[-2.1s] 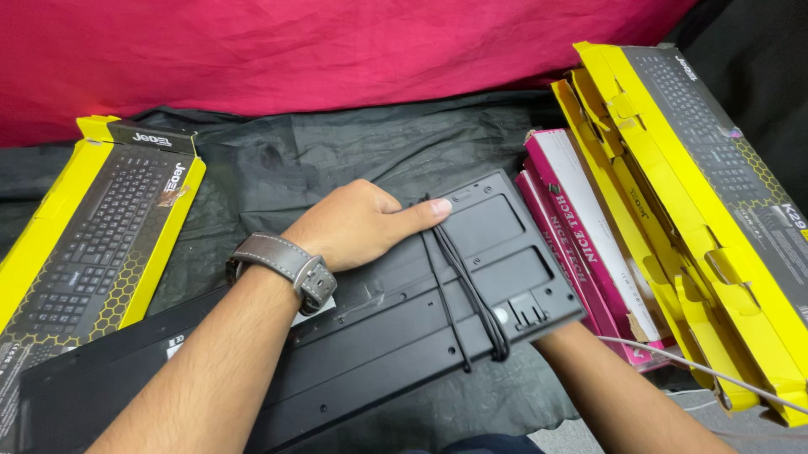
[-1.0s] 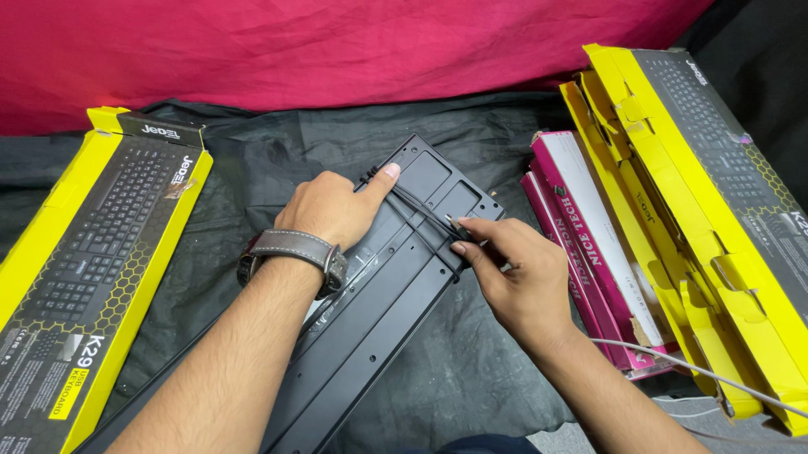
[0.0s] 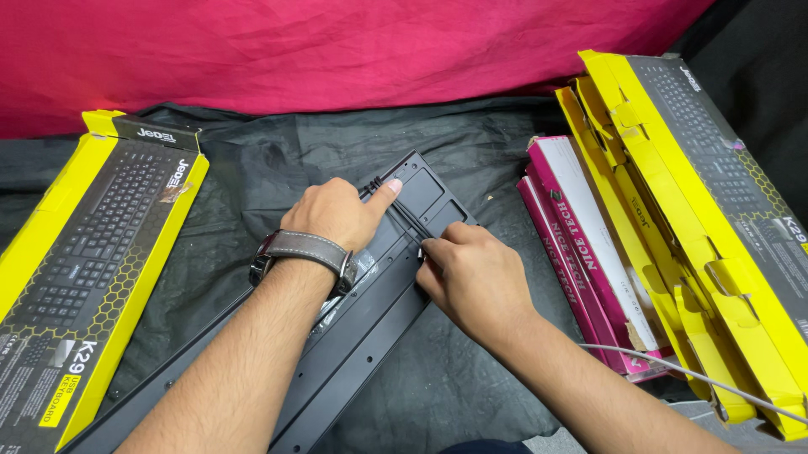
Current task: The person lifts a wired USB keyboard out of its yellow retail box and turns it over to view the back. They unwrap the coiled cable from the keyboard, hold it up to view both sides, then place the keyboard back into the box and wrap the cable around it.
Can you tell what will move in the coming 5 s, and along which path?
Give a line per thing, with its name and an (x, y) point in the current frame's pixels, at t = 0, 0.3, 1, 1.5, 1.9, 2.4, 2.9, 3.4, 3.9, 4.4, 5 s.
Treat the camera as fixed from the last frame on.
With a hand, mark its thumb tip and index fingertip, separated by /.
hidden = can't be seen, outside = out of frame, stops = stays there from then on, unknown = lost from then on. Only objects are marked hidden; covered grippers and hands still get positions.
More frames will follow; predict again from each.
black wired keyboard: (322, 338) (320, 341) (308, 339) (324, 251) (340, 210) (393, 241) (310, 223) (308, 219) (383, 191) (365, 246) (337, 219)
yellow and black keyboard box: (76, 280) (76, 280) (76, 280) (76, 280) (76, 280) (76, 280) (76, 280) (76, 280) (76, 280) (76, 280) (8, 397)
left hand: (399, 187)/(353, 220) (401, 193)/(354, 219) (401, 193)/(353, 219) (416, 93)/(354, 135) (488, 181)/(412, 182) (512, 370)/(475, 317) (365, 275)/(368, 245) (350, 276)/(352, 242) (294, 302)/(290, 290) (222, 242)/(218, 233) (116, 182)/(82, 149)
right hand: (426, 267)/(434, 258) (422, 266)/(422, 254) (428, 262)/(427, 196) (479, 216)/(461, 209) (618, 112)/(489, 178) (617, 270)/(546, 212) (629, 302)/(559, 214) (564, 292)/(511, 251) (558, 291)/(520, 251) (500, 301)/(467, 276) (504, 299)/(469, 267)

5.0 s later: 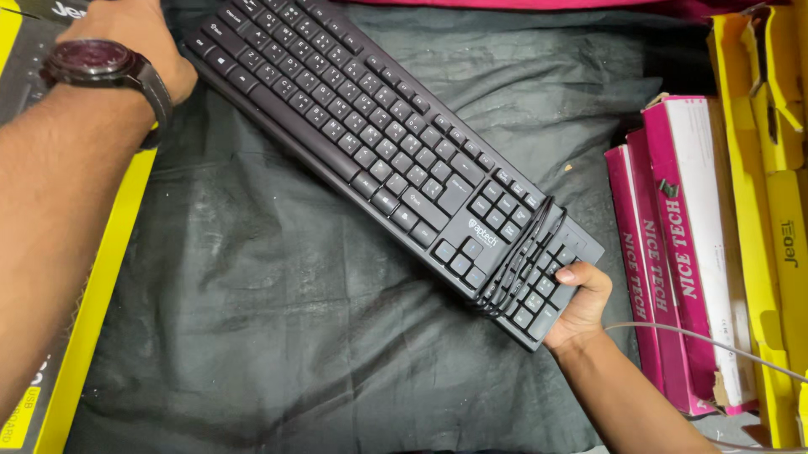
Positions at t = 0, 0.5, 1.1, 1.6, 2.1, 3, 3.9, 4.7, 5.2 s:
black wired keyboard: (398, 158) (422, 169) (466, 175) (479, 210) (492, 185) (560, 111) (424, 256) (417, 254) (306, 264)
yellow and black keyboard box: (82, 277) (85, 177) (248, 322) (270, 323) (263, 275) (329, 159) (389, 112) (281, 170) (251, 229)
left hand: (172, 69)/(139, 24) (236, 92)/(213, 65) (428, 228)/(417, 220) (339, 295)/(328, 170) (290, 202)/(258, 168) (242, 207)/(251, 186) (196, 170)/(198, 154) (134, 89)/(125, 95) (153, 143)/(136, 119)
right hand: (562, 276)/(527, 236) (565, 281)/(537, 240) (584, 279)/(556, 233) (591, 297)/(556, 255) (614, 293)/(581, 247) (703, 272)/(674, 213) (677, 315)/(624, 258) (663, 236)/(598, 205) (471, 176)/(445, 190)

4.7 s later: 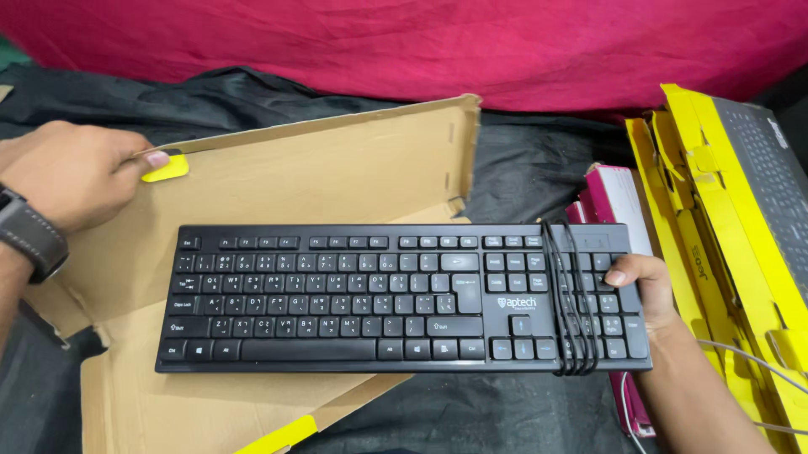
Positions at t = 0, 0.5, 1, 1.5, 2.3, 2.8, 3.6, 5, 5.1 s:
black wired keyboard: (401, 298) (297, 309) (303, 316) (327, 312) (310, 310) (329, 310) (341, 257) (328, 273) (326, 273)
yellow and black keyboard box: (284, 221) (265, 266) (281, 260) (323, 242) (323, 242) (323, 242) (323, 242) (307, 225) (305, 226)
left hand: (158, 155)/(148, 159) (170, 199)/(156, 179) (220, 186)/(182, 182) (318, 281)/(289, 253) (368, 390)/(350, 279) (207, 298)/(161, 290) (193, 236)/(162, 260) (216, 307)/(183, 308) (217, 309)/(181, 307)
right hand: (616, 277)/(560, 251) (449, 227)/(426, 239) (432, 255)/(419, 253) (445, 259)/(439, 246) (455, 235)/(453, 242) (477, 242)/(490, 246) (485, 217)/(491, 246) (457, 295)/(495, 266) (457, 297)/(497, 267)

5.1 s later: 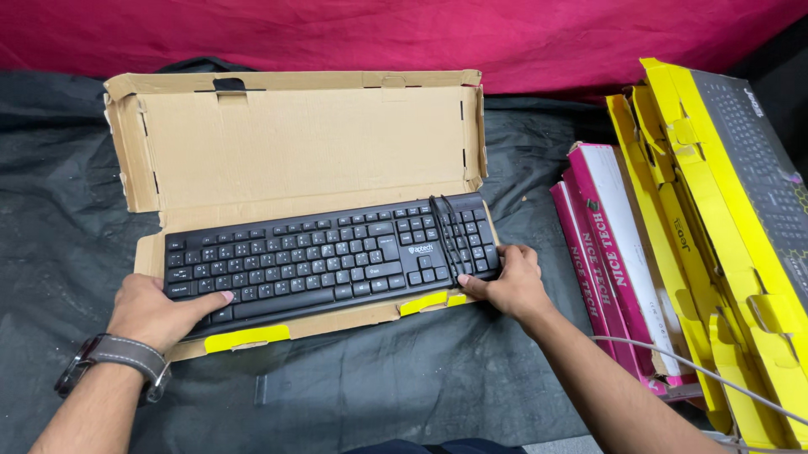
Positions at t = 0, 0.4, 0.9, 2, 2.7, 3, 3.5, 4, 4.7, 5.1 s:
black wired keyboard: (332, 262) (335, 254) (344, 256) (340, 244) (345, 252) (342, 252) (334, 261) (329, 253) (332, 247) (338, 258)
yellow and black keyboard box: (313, 214) (318, 208) (327, 204) (326, 192) (327, 204) (321, 204) (319, 213) (311, 200) (316, 198) (325, 200)
left hand: (225, 302)/(189, 300) (251, 320)/(175, 266) (241, 290)/(180, 271) (242, 276)/(178, 261) (239, 284)/(177, 256) (239, 288)/(181, 254) (236, 282)/(166, 246) (232, 276)/(152, 247) (273, 295)/(222, 253) (306, 327)/(296, 300)
right hand: (464, 282)/(503, 251) (458, 298)/(503, 241) (471, 289)/(513, 246) (493, 238)/(495, 244) (488, 241)/(499, 255) (499, 239)/(497, 238) (500, 220)/(504, 226) (487, 231)/(505, 225) (463, 267)/(489, 226) (441, 307)/(447, 296)

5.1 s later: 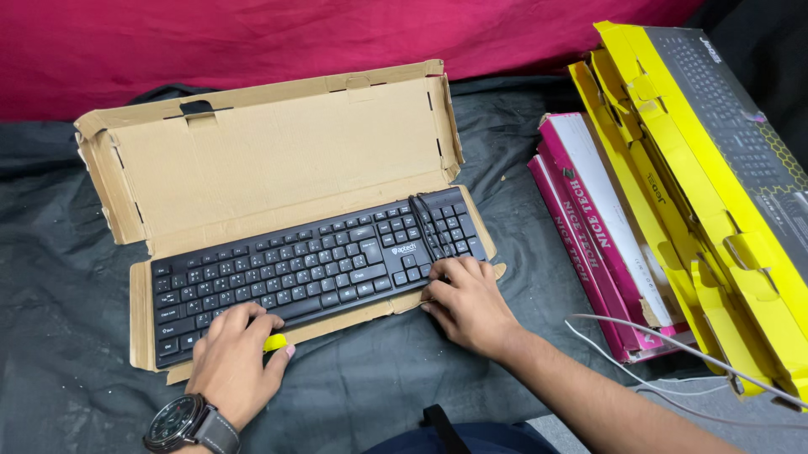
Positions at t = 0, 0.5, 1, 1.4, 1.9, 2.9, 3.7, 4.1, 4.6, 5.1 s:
yellow and black keyboard box: (293, 221) (292, 225) (291, 224) (294, 225) (294, 224) (295, 228) (307, 250) (320, 272) (323, 268) (328, 272)
left hand: (292, 352)/(279, 326) (273, 330)/(264, 326) (277, 331)/(267, 329) (283, 341)/(270, 336) (290, 328)/(273, 329) (228, 134)/(189, 77) (244, 265)/(251, 237) (288, 343)/(225, 286) (153, 295)/(154, 318) (171, 303)/(171, 312)
right hand: (425, 309)/(429, 297) (419, 285)/(427, 283) (418, 286)/(427, 285) (417, 296)/(428, 291) (419, 283)/(430, 282) (446, 141)/(452, 125) (497, 200)/(490, 181) (515, 261)/(498, 223) (488, 225)/(489, 231) (464, 229)/(493, 221)

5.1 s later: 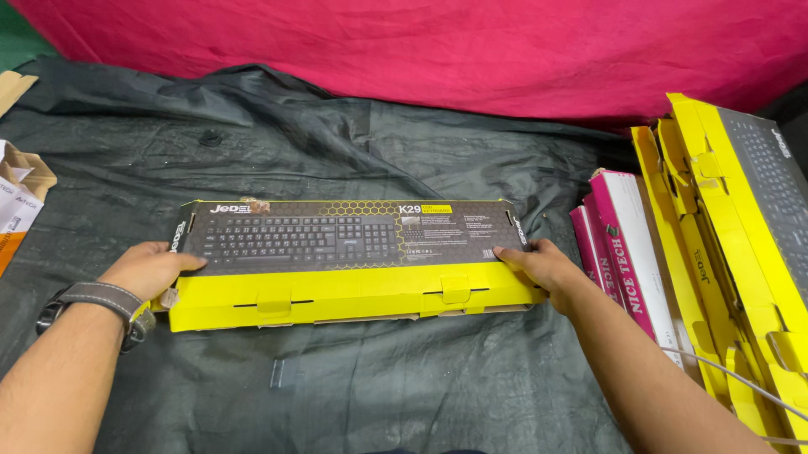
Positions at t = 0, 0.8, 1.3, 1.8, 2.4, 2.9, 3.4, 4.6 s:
yellow and black keyboard box: (353, 262) (354, 255) (349, 239) (369, 226) (384, 211) (401, 168) (476, 127) (520, 136)
left hand: (207, 257)/(204, 265) (206, 212)/(212, 225) (201, 179)/(198, 189) (201, 191)/(191, 219) (169, 194)/(211, 214) (193, 185)/(211, 202) (287, 204)/(240, 195) unknown
right hand: (496, 250)/(526, 250) (511, 235)/(521, 241) (514, 237)/(519, 221) (545, 178)/(537, 171) (595, 130)/(547, 150) (691, 111)/(575, 110) (582, 91)/(603, 64) outside

